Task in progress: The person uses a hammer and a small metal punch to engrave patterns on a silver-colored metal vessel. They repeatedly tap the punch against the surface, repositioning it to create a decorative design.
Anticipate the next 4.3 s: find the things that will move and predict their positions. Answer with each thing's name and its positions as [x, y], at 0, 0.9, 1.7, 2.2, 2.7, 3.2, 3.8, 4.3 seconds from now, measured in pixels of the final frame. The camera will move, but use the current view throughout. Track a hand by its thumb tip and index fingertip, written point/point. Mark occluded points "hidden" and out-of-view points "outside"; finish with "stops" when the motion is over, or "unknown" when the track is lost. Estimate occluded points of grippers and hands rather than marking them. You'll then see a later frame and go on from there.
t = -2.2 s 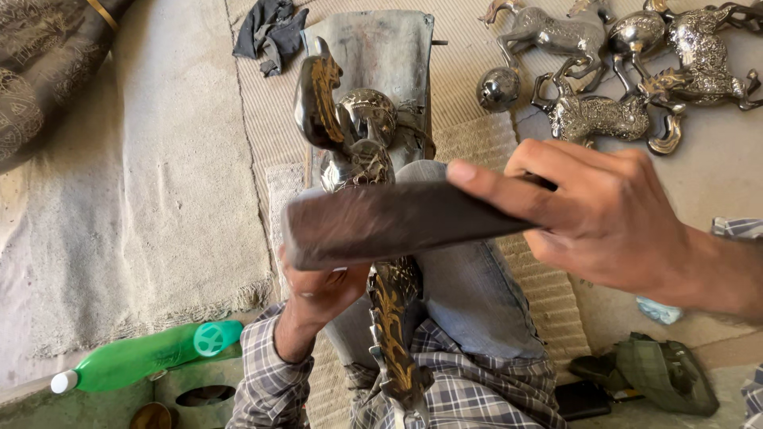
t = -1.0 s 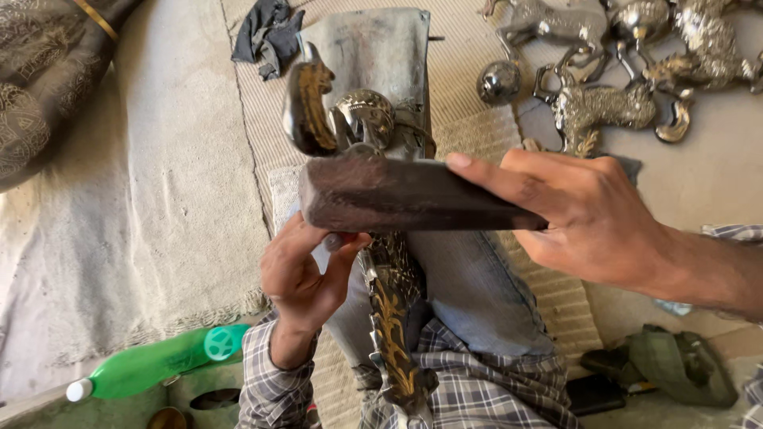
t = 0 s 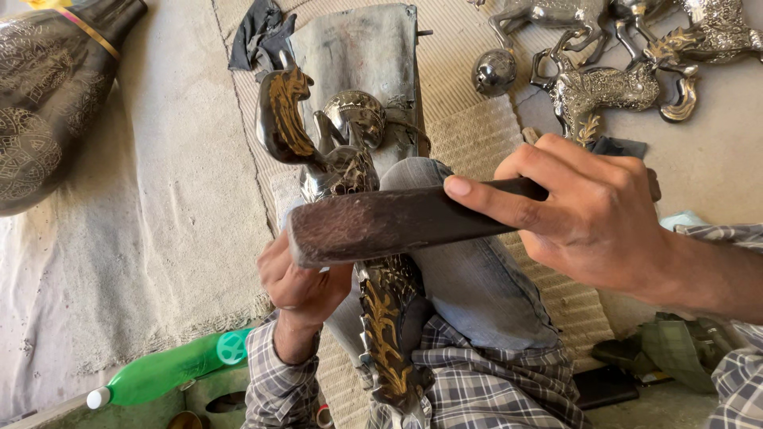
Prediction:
dark wooden mallet bar: [459, 214] [460, 227] [416, 206] [452, 223] [457, 210] [469, 228] [463, 221] [452, 215]
left hand: [351, 234]/[342, 239] [371, 254]/[362, 229] [355, 238]/[344, 239] [370, 254]/[362, 233] [336, 239]/[301, 222] [298, 273]/[299, 239] [326, 229]/[307, 203] [316, 223]/[317, 208]
right hand: [512, 186]/[464, 188] [478, 211]/[434, 221] [515, 176]/[448, 171] [466, 206]/[383, 230] [519, 184]/[452, 190] [496, 212]/[479, 212] [502, 208]/[490, 199] [503, 205]/[493, 193]

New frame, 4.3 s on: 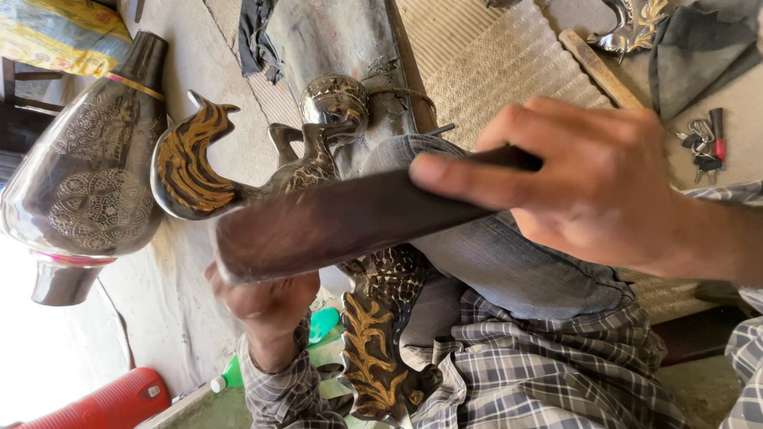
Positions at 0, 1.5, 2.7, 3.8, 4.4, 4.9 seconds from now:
dark wooden mallet bar: [411, 205] [310, 259] [350, 226] [352, 260] [374, 239] [337, 272]
left hand: [300, 234]/[288, 223] [282, 229]/[239, 246] [309, 237]/[285, 249] [303, 241]/[275, 252] [306, 240]/[277, 252] [301, 239]/[271, 252]
right hand: [486, 169]/[439, 175] [414, 169]/[317, 213] [448, 170]/[366, 186] [416, 184]/[323, 230] [454, 174]/[374, 221] [400, 207]/[311, 240]

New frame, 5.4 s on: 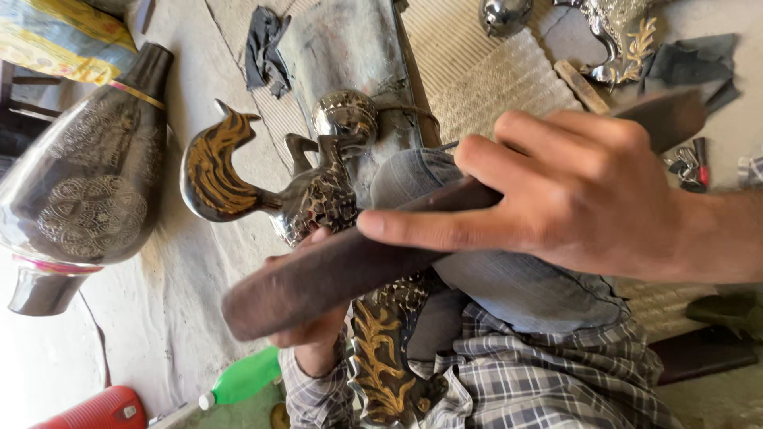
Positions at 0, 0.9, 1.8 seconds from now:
dark wooden mallet bar: [435, 223] [446, 113] [328, 257]
left hand: [302, 247]/[270, 259] [313, 240]/[246, 247] [322, 282]/[313, 244]
right hand: [455, 202]/[391, 233] [444, 220]/[449, 160] [440, 196]/[310, 238]

